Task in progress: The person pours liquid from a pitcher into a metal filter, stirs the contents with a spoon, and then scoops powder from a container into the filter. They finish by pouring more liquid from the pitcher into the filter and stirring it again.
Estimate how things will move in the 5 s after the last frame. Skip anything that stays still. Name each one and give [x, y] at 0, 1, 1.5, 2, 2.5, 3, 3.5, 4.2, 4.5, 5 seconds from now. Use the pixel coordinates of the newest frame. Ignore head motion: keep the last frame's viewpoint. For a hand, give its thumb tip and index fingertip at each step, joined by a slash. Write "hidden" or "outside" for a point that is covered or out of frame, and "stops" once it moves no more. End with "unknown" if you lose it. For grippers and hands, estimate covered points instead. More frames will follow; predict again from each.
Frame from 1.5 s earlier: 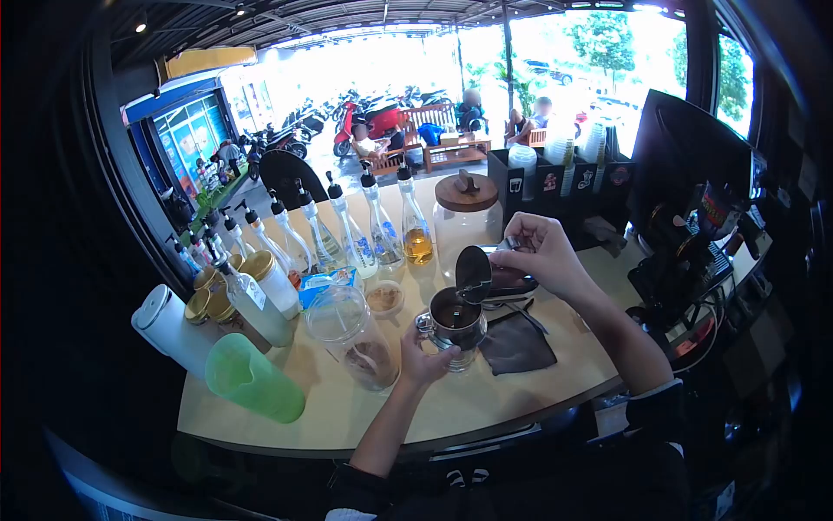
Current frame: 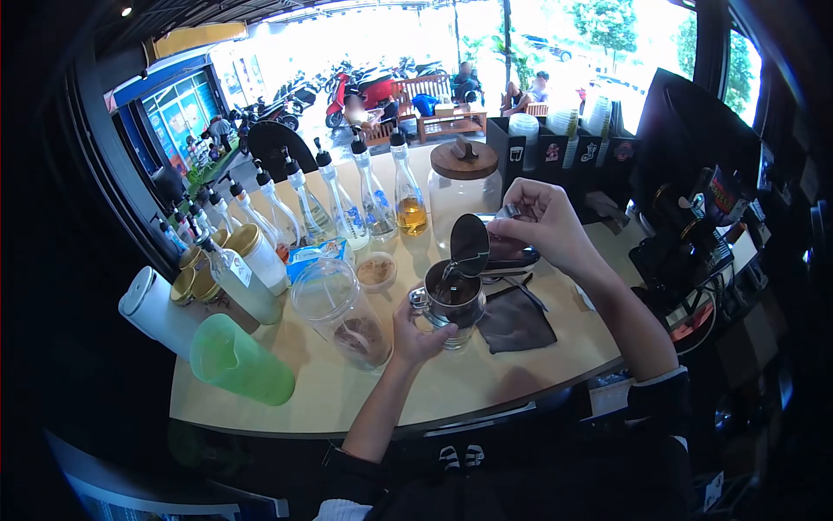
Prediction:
steel pitcher: [492, 245] [559, 265] stops
metal spoon: [518, 285] [518, 285] [522, 281] [528, 286] [511, 264] [478, 272] [469, 278] [476, 290] stops
right hand: [490, 224]/[509, 215] [574, 246]/[579, 254] [532, 300]/[533, 291] [534, 293]/[538, 291] [535, 236]/[539, 238] [472, 239]/[476, 245] [477, 255]/[475, 247] [491, 295]/[480, 286] [499, 300]/[484, 289] [489, 292]/[480, 282]

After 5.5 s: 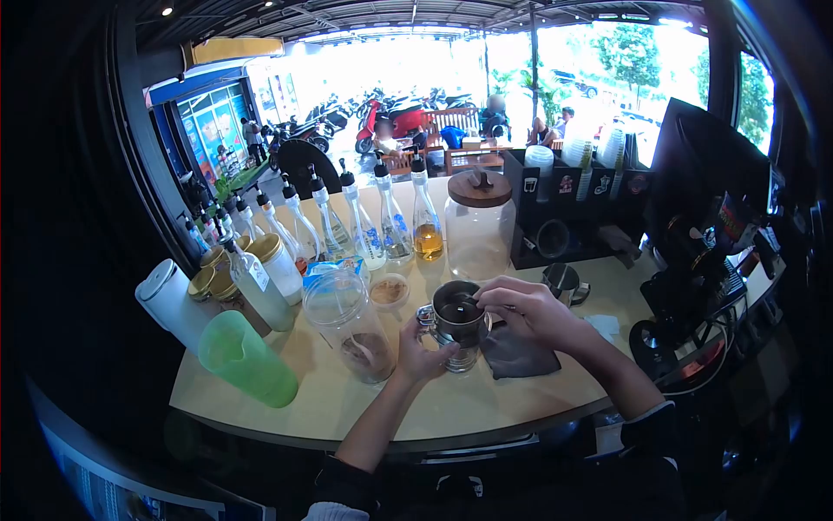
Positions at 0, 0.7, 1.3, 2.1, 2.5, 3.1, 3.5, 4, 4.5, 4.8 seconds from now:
metal spoon: [474, 301] [472, 305] [484, 297] [487, 300] [493, 309] [499, 312] [500, 310] [500, 295] [494, 298] [492, 298]
left hand: [458, 342]/[443, 308] [458, 342]/[444, 306] [458, 342]/[445, 308] [461, 342]/[445, 306] [462, 341]/[435, 292] [484, 328]/[443, 285] [476, 324]/[444, 281] [470, 329]/[446, 274] [460, 328]/[446, 271] [458, 331]/[446, 270]
right hand: [489, 309]/[483, 302] [497, 286]/[481, 295] [501, 284]/[489, 297] [501, 289]/[488, 300] [505, 305]/[488, 314] [508, 305]/[492, 313] [509, 298]/[497, 305] [512, 291]/[498, 295] [509, 289]/[496, 291] [510, 285]/[498, 284]

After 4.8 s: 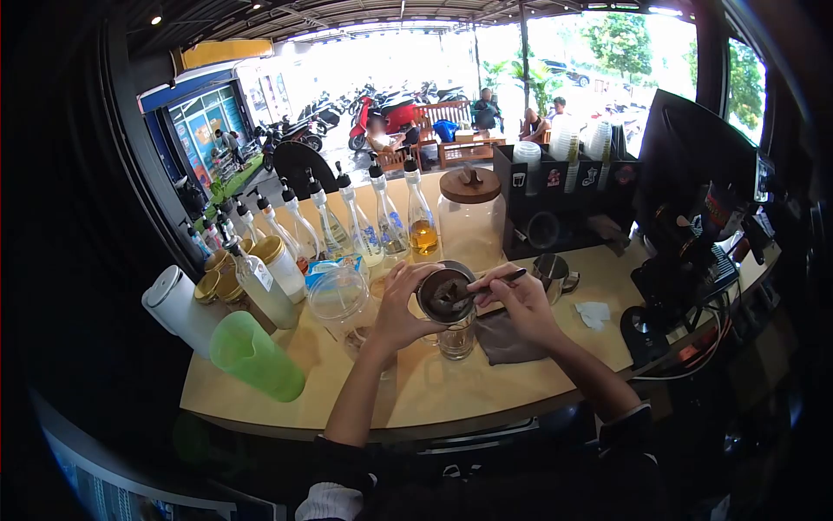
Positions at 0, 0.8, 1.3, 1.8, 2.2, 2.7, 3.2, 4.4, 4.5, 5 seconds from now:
metal spoon: [482, 289] [484, 276] [477, 278] [465, 286] [468, 287] [472, 283] [450, 284] [444, 282] [449, 277] [469, 271]
right hand: [498, 276]/[487, 276] [493, 265]/[485, 264] [482, 270]/[470, 272] [467, 287]/[456, 281] [469, 280]/[456, 280] [474, 272]/[466, 272] [450, 287]/[443, 283] [442, 285]/[440, 287] [443, 273]/[444, 283] [467, 258]/[460, 267]

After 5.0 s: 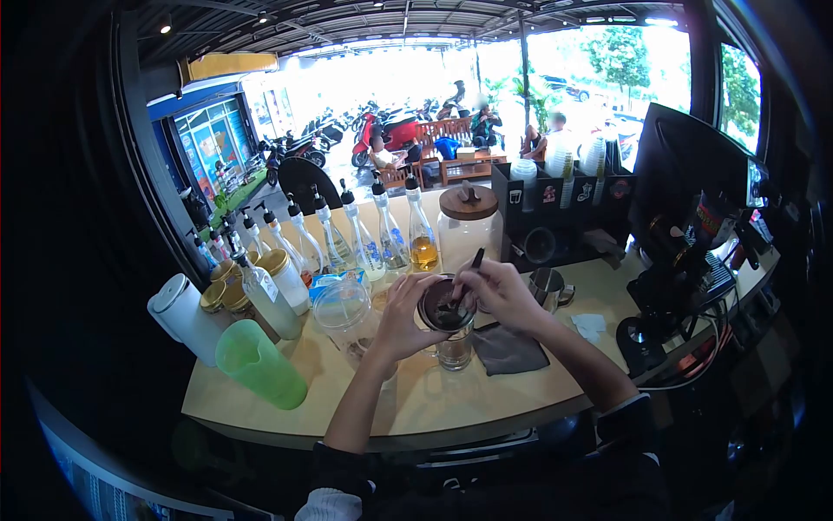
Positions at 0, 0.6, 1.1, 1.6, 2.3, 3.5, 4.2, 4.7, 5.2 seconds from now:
steel pitcher: [547, 287] [547, 287] [547, 287] [547, 287] [547, 287] [545, 292] [542, 293] [519, 267] [484, 269]
metal spoon: [465, 283] [465, 288] [474, 279] [477, 278] [468, 288] [437, 295] [429, 298] [420, 291] [419, 291]
left hand: [451, 328]/[440, 276] [456, 332]/[443, 281] [459, 334]/[442, 286] [459, 332]/[441, 283] [460, 331]/[441, 285] [440, 290]/[439, 284] [428, 289]/[429, 282] [418, 282]/[417, 275] [419, 281]/[417, 275]
right hand: [464, 270]/[457, 279] [463, 282]/[456, 286] [475, 258]/[466, 266] [483, 254]/[474, 267] [473, 267]/[466, 275] [565, 288]/[565, 279] [560, 284]/[560, 293] [538, 241]/[546, 250] [487, 250]/[502, 247]

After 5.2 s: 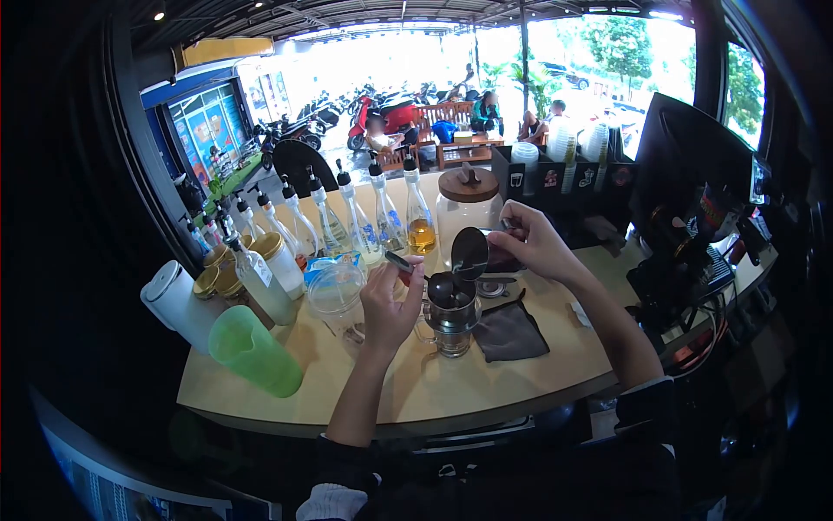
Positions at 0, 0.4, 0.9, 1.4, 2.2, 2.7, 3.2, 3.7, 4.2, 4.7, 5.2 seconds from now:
steel pitcher: [488, 253] [479, 255] [484, 253] [479, 248] [502, 252] [488, 260] [505, 258] [547, 275] [542, 288] [547, 281] [547, 281]
metal spoon: [419, 275] [417, 273] [417, 273] [414, 271] [418, 274] [420, 276] [424, 278] [426, 279] [428, 280] [449, 285] [463, 286]
right hand: [489, 233]/[505, 231] [479, 237]/[496, 229] [482, 236]/[502, 229] [479, 232]/[497, 224] [501, 232]/[519, 226] [486, 240]/[509, 232] [501, 237]/[522, 232] [554, 251]/[564, 257] [558, 272]/[566, 278] [554, 271]/[563, 257] [468, 295]/[454, 269]

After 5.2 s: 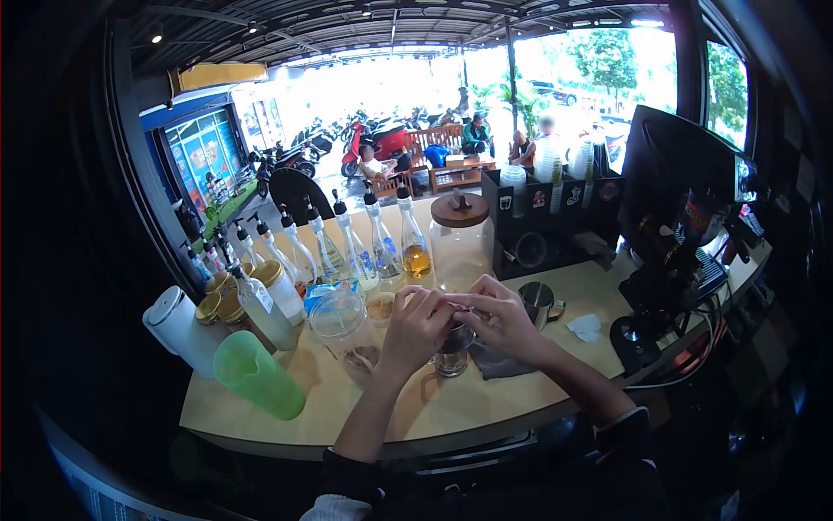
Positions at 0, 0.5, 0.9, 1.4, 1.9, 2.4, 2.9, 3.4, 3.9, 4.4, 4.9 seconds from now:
metal spoon: [457, 307] [460, 312] [464, 310] [457, 318] [455, 322] [458, 314] [460, 305] [471, 294] [461, 292] [464, 282] [465, 284]
metal coffee filter cup: [452, 331] [448, 321] [445, 318] [444, 315] stops
left hand: [450, 316]/[451, 303] [462, 327]/[442, 293] [466, 340]/[433, 285] [463, 337]/[437, 291] [463, 336]/[435, 291] [461, 335]/[434, 294] [453, 329]/[436, 282] [443, 332]/[439, 280] stops
right hand: [461, 316]/[447, 291] [470, 310]/[465, 301] [470, 308]/[470, 300] [477, 335]/[472, 323] [472, 341]/[468, 332] [477, 323]/[470, 313] [474, 308]/[467, 301] [479, 294]/[468, 296] [467, 281]/[460, 287] [469, 271]/[462, 274] [470, 270]/[463, 276]

